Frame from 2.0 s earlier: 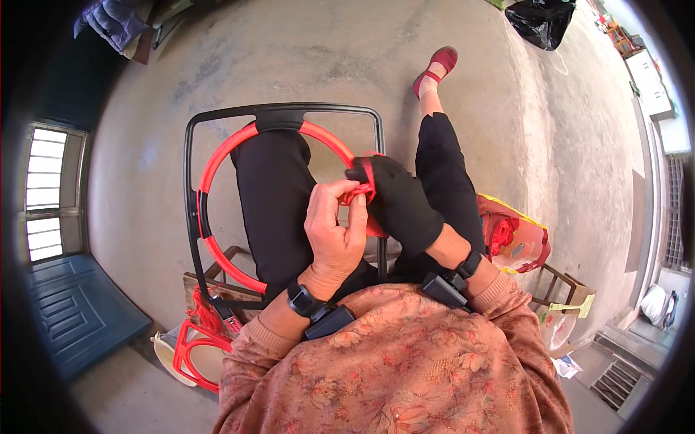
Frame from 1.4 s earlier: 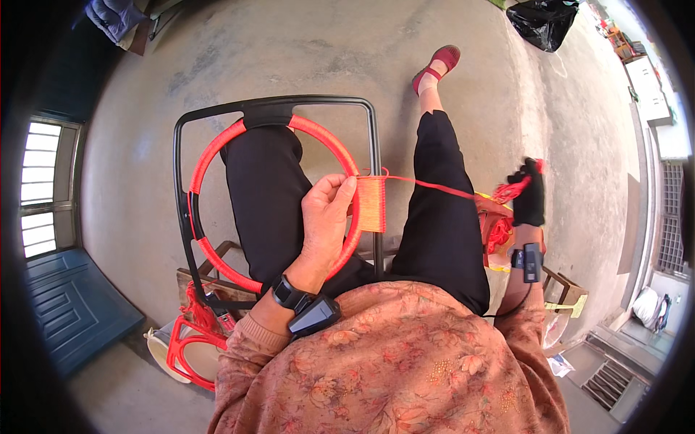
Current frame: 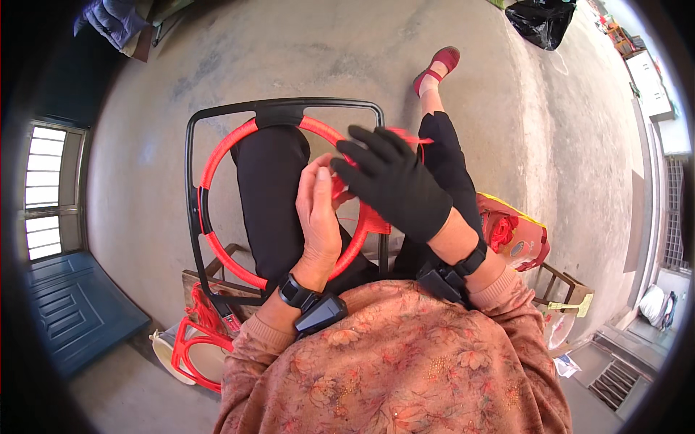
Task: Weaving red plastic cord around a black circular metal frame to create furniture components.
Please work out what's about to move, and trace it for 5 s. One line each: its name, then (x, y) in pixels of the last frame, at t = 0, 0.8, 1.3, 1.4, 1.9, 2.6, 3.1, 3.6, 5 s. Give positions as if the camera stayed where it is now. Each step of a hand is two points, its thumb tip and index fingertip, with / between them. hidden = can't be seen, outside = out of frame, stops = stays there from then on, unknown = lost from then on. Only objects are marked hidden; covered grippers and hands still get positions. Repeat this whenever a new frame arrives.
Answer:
bundle of red plastic cord: (345, 182) (465, 163) (423, 192) (412, 193) (416, 189) (403, 188) (505, 177) (450, 198) (416, 189)
left hand: (326, 170)/(336, 159) (350, 181)/(356, 171) (355, 183)/(353, 174) (355, 182)/(353, 175) (361, 188)/(356, 185) (365, 191)/(357, 188) (348, 178)/(355, 174) (360, 191)/(365, 184) (351, 176)/(357, 177)
right hand: (373, 176)/(359, 164) (476, 167)/(475, 145) (417, 172)/(409, 177) (398, 186)/(395, 194) (415, 163)/(414, 178) (386, 178)/(389, 184) (515, 159)/(508, 155) (443, 205)/(437, 189) (416, 178)/(409, 180)

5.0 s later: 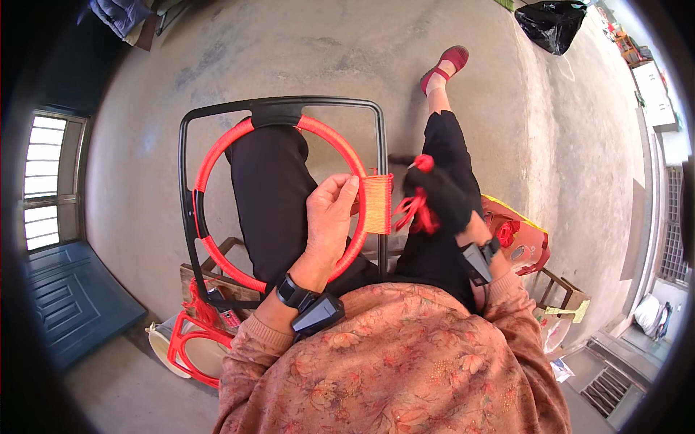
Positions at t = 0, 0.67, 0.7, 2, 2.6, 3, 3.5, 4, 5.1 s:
bundle of red plastic cord: (420, 193) (427, 183) (427, 182) (517, 186) (484, 127) (332, 146) (332, 165) (448, 157) (401, 176)
left hand: (354, 179)/(360, 180) (358, 177)/(381, 180) (359, 178)/(380, 180) (369, 186)/(379, 184) (334, 171)/(356, 171) (345, 179)/(351, 167) (358, 187)/(366, 179) (356, 186)/(365, 177) (348, 186)/(350, 177)
right hand: (421, 182)/(413, 183) (433, 151)/(428, 159) (437, 151)/(431, 158) (535, 182)/(527, 175) (488, 140)/(487, 126) (391, 165)/(385, 157) (398, 164)/(405, 146) (461, 154)/(456, 146) (384, 170)/(377, 180)

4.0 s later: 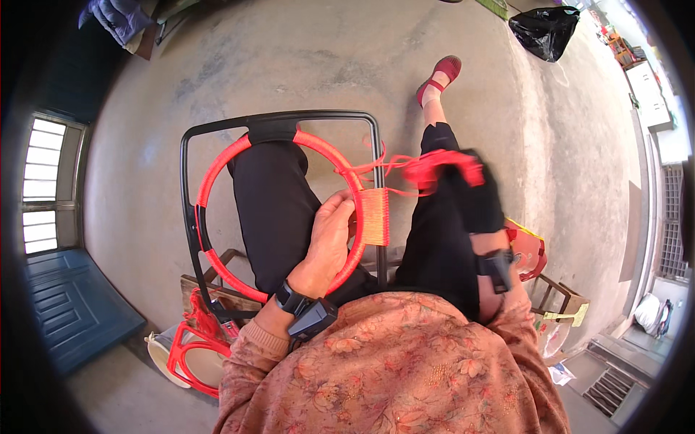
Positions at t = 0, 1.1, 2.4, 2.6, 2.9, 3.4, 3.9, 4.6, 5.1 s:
bundle of red plastic cord: (443, 168) (398, 188) (399, 190) (396, 189) (395, 190) (394, 190) (418, 197) (449, 177) (494, 188)
left hand: (354, 198)/(363, 190) (347, 199)/(348, 190) (356, 206)/(354, 201) (356, 205)/(355, 200) (356, 206)/(354, 202) (357, 202)/(353, 198) (357, 203)/(356, 200) (367, 198)/(372, 192) (354, 197)/(358, 183)
right hand: (456, 165)/(451, 158) (381, 183)/(375, 192) (382, 186)/(375, 195) (380, 185)/(374, 194) (381, 185)/(372, 195) (380, 186)/(375, 198) (403, 192)/(402, 203) (441, 163)/(436, 175) (506, 168)/(491, 164)

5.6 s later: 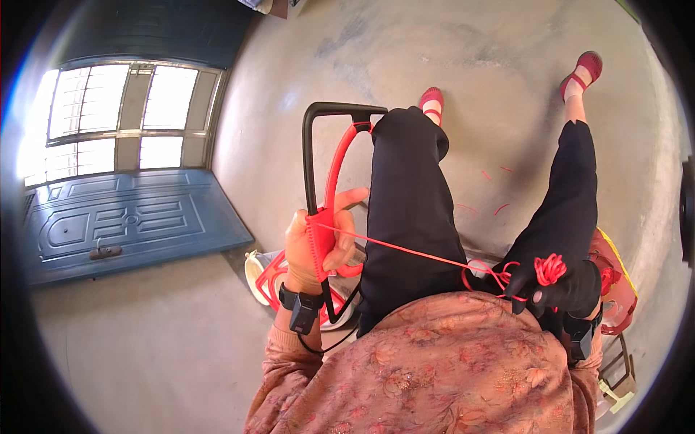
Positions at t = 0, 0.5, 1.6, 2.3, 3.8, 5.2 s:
black metal frame with red-wrapped ring: (335, 206) (375, 197) (389, 190) stops
bundle of red plastic cord: (540, 273) (608, 227) (495, 144) (657, 267) (581, 165) (655, 246)
left hand: (306, 208)/(364, 189) (430, 184)/(444, 183) (471, 184)/(473, 164) (464, 179)/(465, 177) (474, 181)/(474, 175) (471, 181)/(473, 181)
right hand: (534, 297)/(514, 287) (637, 209)/(630, 203) (476, 151)/(474, 133) (667, 260)/(665, 252) (585, 161)/(601, 132) (653, 221)/(657, 224)

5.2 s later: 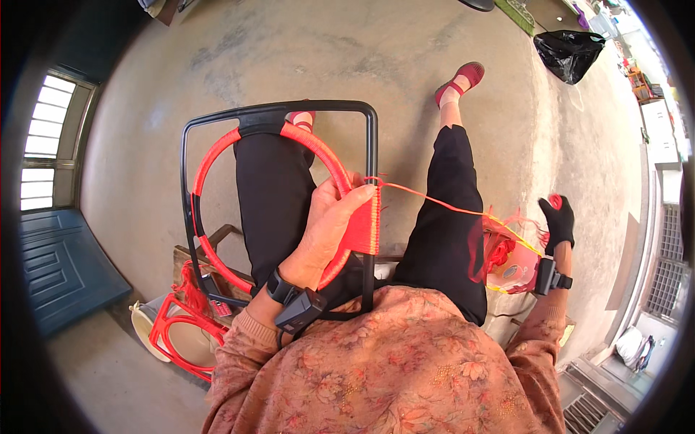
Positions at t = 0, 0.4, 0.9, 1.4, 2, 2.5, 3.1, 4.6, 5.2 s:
bundle of red plastic cord: (549, 212) (415, 189) (450, 201) (365, 173) (356, 163) (394, 167) (560, 205) (369, 116) (395, 144)
left hand: (371, 187)/(371, 187) (373, 189)/(371, 188) (366, 180)/(368, 180) (366, 181)/(365, 170) (366, 181)/(368, 174) (364, 180)/(360, 162) (366, 181)/(362, 170) (369, 184)/(359, 165) (354, 176)/(334, 151)
right hand: (543, 193)/(546, 194) (393, 187)/(386, 171) (453, 185)/(441, 187) (368, 170)/(368, 134) (364, 170)/(336, 127) (426, 157)/(423, 111) (573, 190)/(567, 184) (354, 141)/(366, 99) (352, 166)/(324, 123)

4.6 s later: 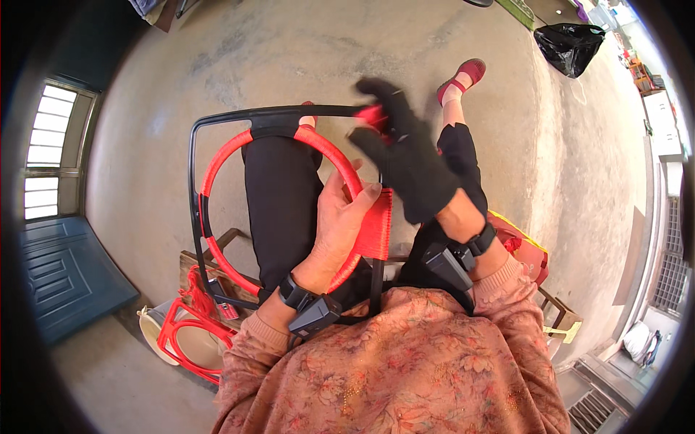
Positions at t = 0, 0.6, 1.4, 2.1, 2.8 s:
bundle of red plastic cord: (372, 117) (400, 144) (382, 149) (570, 194) (460, 200)
left hand: (374, 185)/(364, 166) (360, 177)/(339, 153) (364, 176)/(372, 178) (378, 183)/(373, 186) (374, 181)/(369, 173)
right hand: (359, 142)/(369, 100) (358, 167)/(328, 125) (378, 183)/(369, 176) (594, 198)/(583, 184) (462, 196)/(459, 184)

